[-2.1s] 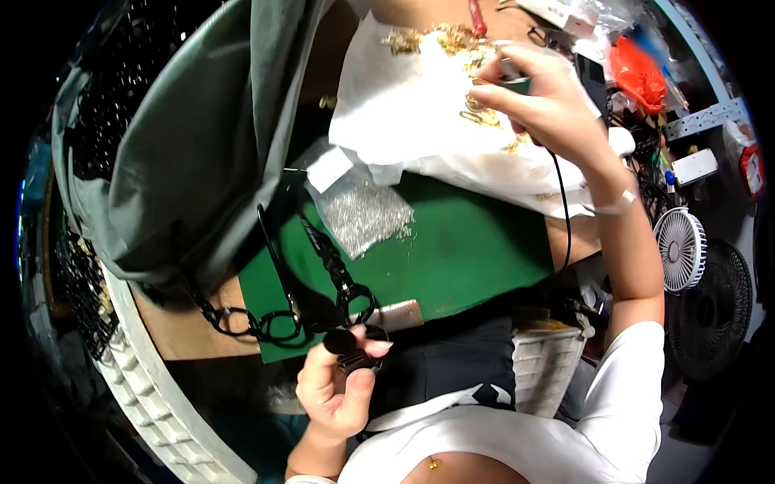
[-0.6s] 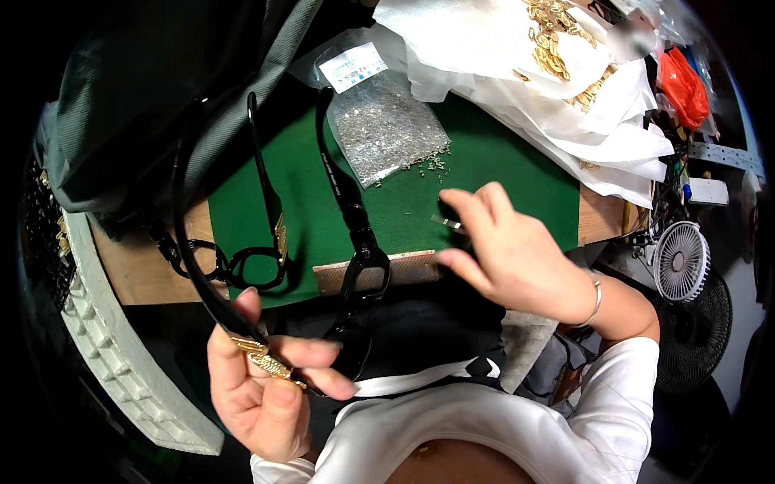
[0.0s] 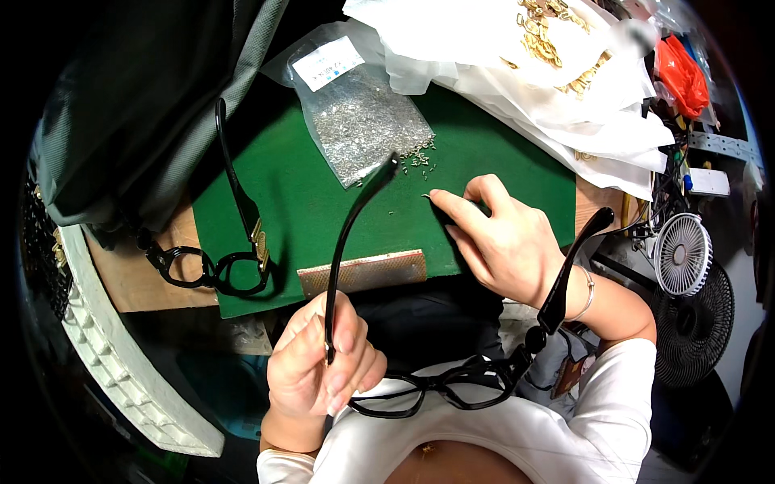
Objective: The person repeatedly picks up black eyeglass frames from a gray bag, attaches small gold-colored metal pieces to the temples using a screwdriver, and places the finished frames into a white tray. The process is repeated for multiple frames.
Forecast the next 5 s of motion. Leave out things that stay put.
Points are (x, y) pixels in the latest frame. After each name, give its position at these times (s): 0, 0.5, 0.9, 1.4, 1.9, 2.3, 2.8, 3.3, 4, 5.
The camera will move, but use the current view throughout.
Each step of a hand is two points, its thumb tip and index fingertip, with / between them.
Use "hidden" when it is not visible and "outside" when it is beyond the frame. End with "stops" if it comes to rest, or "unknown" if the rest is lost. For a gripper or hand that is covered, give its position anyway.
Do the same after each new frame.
black eyeglass frame: (434, 382) (421, 376) (420, 381) (426, 379) (430, 379) (453, 365) (435, 354) (432, 365) (444, 357) (397, 259)
small electric screwdriver: (470, 218) (463, 219) (444, 328) (450, 333) (453, 327) (481, 197) (477, 195) (458, 308) (455, 321) (532, 187)
gold metal temple ornament: (327, 353) (334, 321) (341, 310) (353, 315) (361, 301) (357, 322) (335, 308) (345, 281) (365, 285) (310, 204)
left hand: (305, 312)/(335, 341) (320, 284)/(368, 256) (325, 284)/(373, 255) (336, 282)/(387, 259) (347, 271)/(397, 253) (331, 264)/(369, 296) (317, 295)/(365, 240) (330, 267)/(375, 234) (348, 270)/(390, 238) (294, 204)/(322, 178)
right hand: (465, 228)/(445, 197) (465, 236)/(436, 205) (411, 309)/(377, 309) (412, 308)/(388, 310) (413, 304)/(400, 300) (463, 212)/(455, 184) (461, 209)/(450, 185) (434, 289)/(405, 287) (420, 297)/(394, 297) (517, 186)/(509, 173)

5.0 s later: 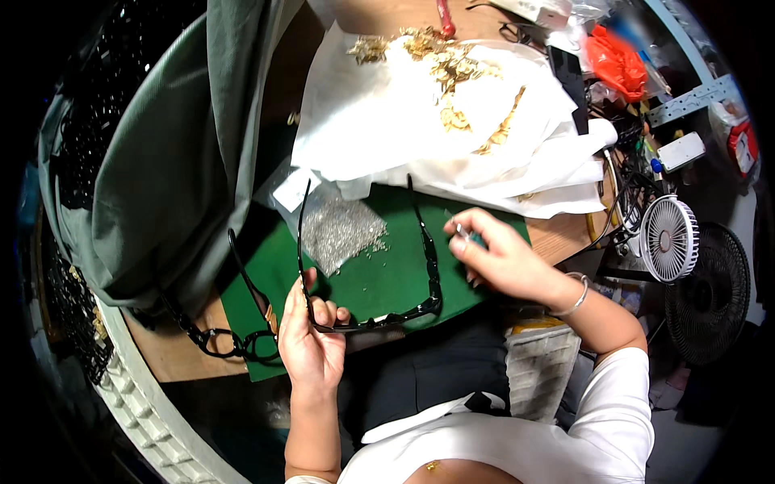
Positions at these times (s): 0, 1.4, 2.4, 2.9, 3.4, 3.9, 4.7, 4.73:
black eyeglass frame: (375, 322) (339, 336) (330, 367) (323, 366) (397, 401) (394, 424) (405, 421) (405, 421)
small electric screwdriver: (472, 242) (430, 310) (414, 280) (426, 263) (425, 264) (407, 362) (409, 376) (410, 376)
gold metal temple ornament: hidden (386, 339) (299, 392) (279, 405) (332, 389) (328, 383) (341, 377) (341, 377)
left hand: (292, 291)/(310, 270) (393, 360)/(378, 331) (308, 413)/(321, 386) (261, 404)/(281, 394) (315, 365)/(344, 371) (312, 344)/(344, 329) (329, 341)/(357, 325) (329, 340)/(358, 324)
right hand: (455, 246)/(453, 235) (394, 337)/(409, 328) (404, 302)/(386, 252) (423, 285)/(407, 262) (423, 282)/(399, 261) (392, 356)/(370, 362) (374, 360)/(367, 363) (374, 360)/(368, 363)

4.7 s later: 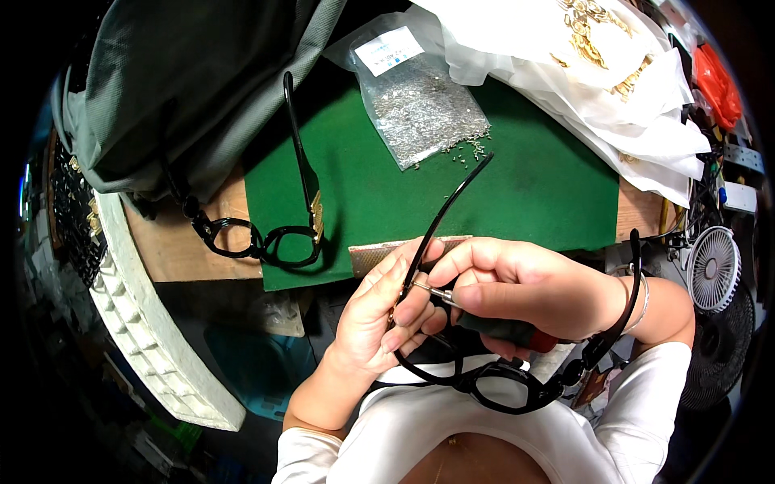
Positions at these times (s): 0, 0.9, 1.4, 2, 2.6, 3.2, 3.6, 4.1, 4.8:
black eyeglass frame: (466, 380) (509, 351) (494, 340) (468, 364) (479, 360) (481, 343) (177, 370) (219, 287) (72, 331)
black eyeglass frame: (260, 243) (260, 243) (260, 243) (260, 243) (260, 243) (260, 243) (260, 243) (267, 275) (83, 322)
small electric screwdriver: (499, 327) (528, 189) (524, 182) (485, 316) (490, 318) (492, 295) (512, 215) (504, 206) (493, 223)
gold metal temple ornament: (395, 307) (400, 314) (373, 306) (398, 281) (406, 284) (409, 273) hidden hidden hidden
left hand: (389, 255)/(431, 241) (378, 272)/(412, 301) (353, 273)/(414, 236) (386, 260)/(431, 228) (397, 259)/(438, 232) (410, 262)/(431, 224) (218, 292)/(191, 272) (272, 260)/(269, 232) (102, 307)/(98, 295)
right hand: (462, 297)/(439, 296) (519, 201)/(510, 173) (507, 198)/(496, 163) (460, 308)/(432, 304) (459, 305)/(441, 291) (463, 286)/(445, 269) (490, 223)/(484, 198) (484, 212)/(482, 196) (474, 209)/(478, 206)

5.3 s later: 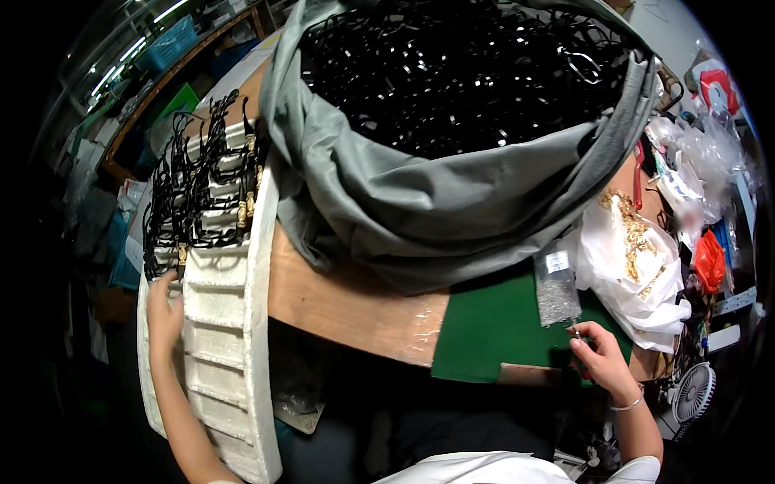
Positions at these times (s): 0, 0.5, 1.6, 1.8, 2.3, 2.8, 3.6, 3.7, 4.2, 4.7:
black eyeglass frame: hidden hidden (385, 132) (364, 102) (319, 143) (386, 150) (555, 380) (572, 397) (537, 371) (554, 374)
small electric screwdriver: (584, 346) (574, 348) (582, 362) (581, 361) (639, 281) (630, 233) (627, 230) (624, 225) (618, 345) (604, 373)
gold metal temple ornament: hidden hidden hidden hidden hidden hidden hidden hidden (597, 363) (575, 381)
white foam slotted tray: (212, 290) (208, 311) (262, 339) stops
left hand: (186, 302)/(177, 277) (255, 361)/(233, 340) (397, 119)/(386, 142) (369, 100)/(363, 103) (300, 117)/(311, 121) (368, 110)/(378, 136) (513, 456)/(534, 377) (572, 442)/(569, 398) (550, 405)/(557, 374) (568, 395)/(568, 380)
right hand: (573, 343)/(571, 336) (563, 351)/(559, 343) (571, 366)/(566, 356) (573, 365)/(567, 354) (631, 285)/(630, 280) (625, 237)/(633, 234) (620, 231)/(627, 227) (620, 231)/(627, 227) (605, 350)/(604, 342) (583, 385)/(591, 365)

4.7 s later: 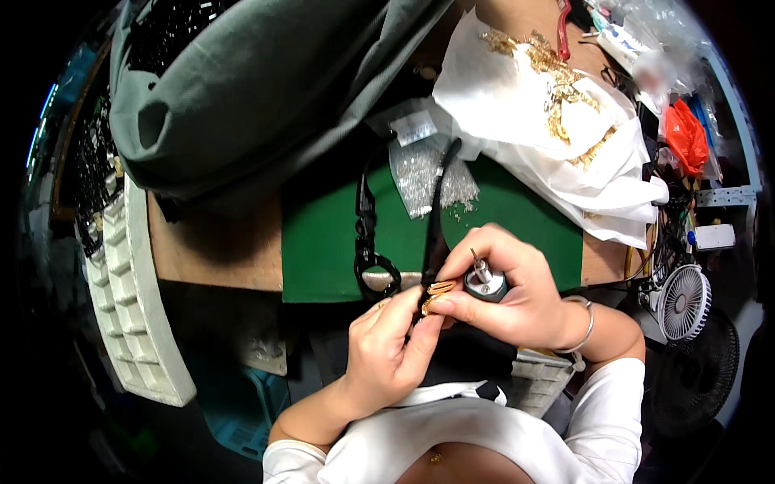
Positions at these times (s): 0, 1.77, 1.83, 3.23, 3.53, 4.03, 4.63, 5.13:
black eyeglass frame: (390, 284) (429, 351) (444, 351) (446, 370) (448, 373) (460, 358) (446, 345) (443, 347)
small electric screwdriver: (486, 282) (491, 247) (491, 247) (471, 330) (470, 329) (470, 255) (474, 265) (478, 266)
gold metal temple ornament: (437, 294) (340, 343) (366, 335) (395, 318) (398, 313) (394, 317) (381, 304) (382, 298)
left hand: (437, 315)/(435, 291) (323, 308)/(351, 323) (344, 301)/(373, 317) (387, 287)/(422, 276) (390, 286)/(424, 276) (380, 276)/(402, 308) (370, 297)/(402, 269) (371, 286)/(407, 268)
right hand: (442, 303)/(454, 267) (485, 260)/(474, 233) (485, 260)/(473, 232) (439, 307)/(424, 312) (440, 308)/(428, 314) (459, 275)/(452, 244) (468, 280)/(457, 256) (469, 279)/(458, 254)

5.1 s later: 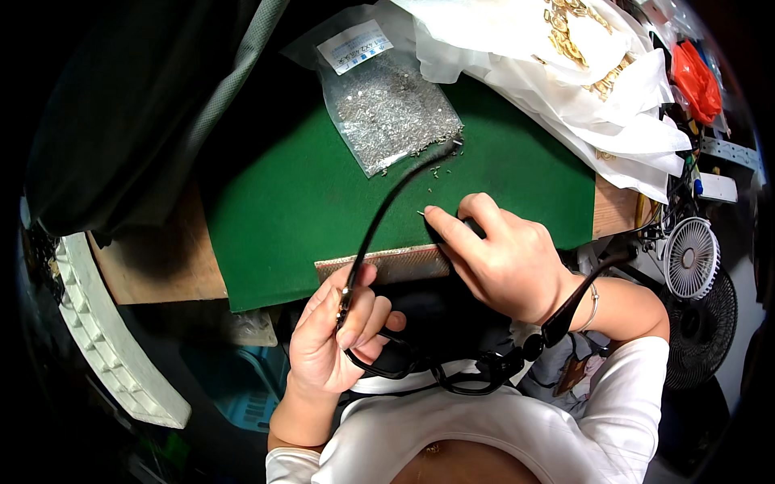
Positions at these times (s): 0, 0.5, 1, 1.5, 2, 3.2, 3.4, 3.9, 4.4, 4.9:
black eyeglass frame: (434, 365) (438, 368) (451, 368) (454, 365) (318, 288) (364, 302) (354, 323) (351, 309) (350, 313) (349, 305)
small electric screwdriver: (470, 231) (463, 334) (465, 341) (464, 345) (476, 208) (686, 171) (539, 281) (512, 241) (514, 280) (495, 282)
gold metal temple ornament: (343, 307) (356, 304) (368, 307) (375, 301) hidden hidden hidden hidden hidden hidden
gold metal temple ornament: hidden hidden hidden hidden hidden (576, 214) (448, 317) (429, 317) (435, 339) (437, 334)
left hand: (325, 291)/(370, 257) (339, 291)/(381, 262) (350, 290)/(391, 265) (361, 283)/(399, 259) (199, 253)/(222, 217) (420, 352)/(418, 311) (431, 331)/(430, 287) (427, 322)/(428, 301) (432, 327)/(433, 314) (434, 331)/(431, 324)
right hand: (459, 248)/(441, 217) (432, 331)/(405, 327) (426, 330)/(401, 325) (422, 318)/(406, 309) (459, 234)/(451, 199) (607, 171)/(611, 156) (478, 325)/(487, 292) (448, 312)/(450, 216) (447, 338)/(448, 290) (441, 345)/(422, 269)

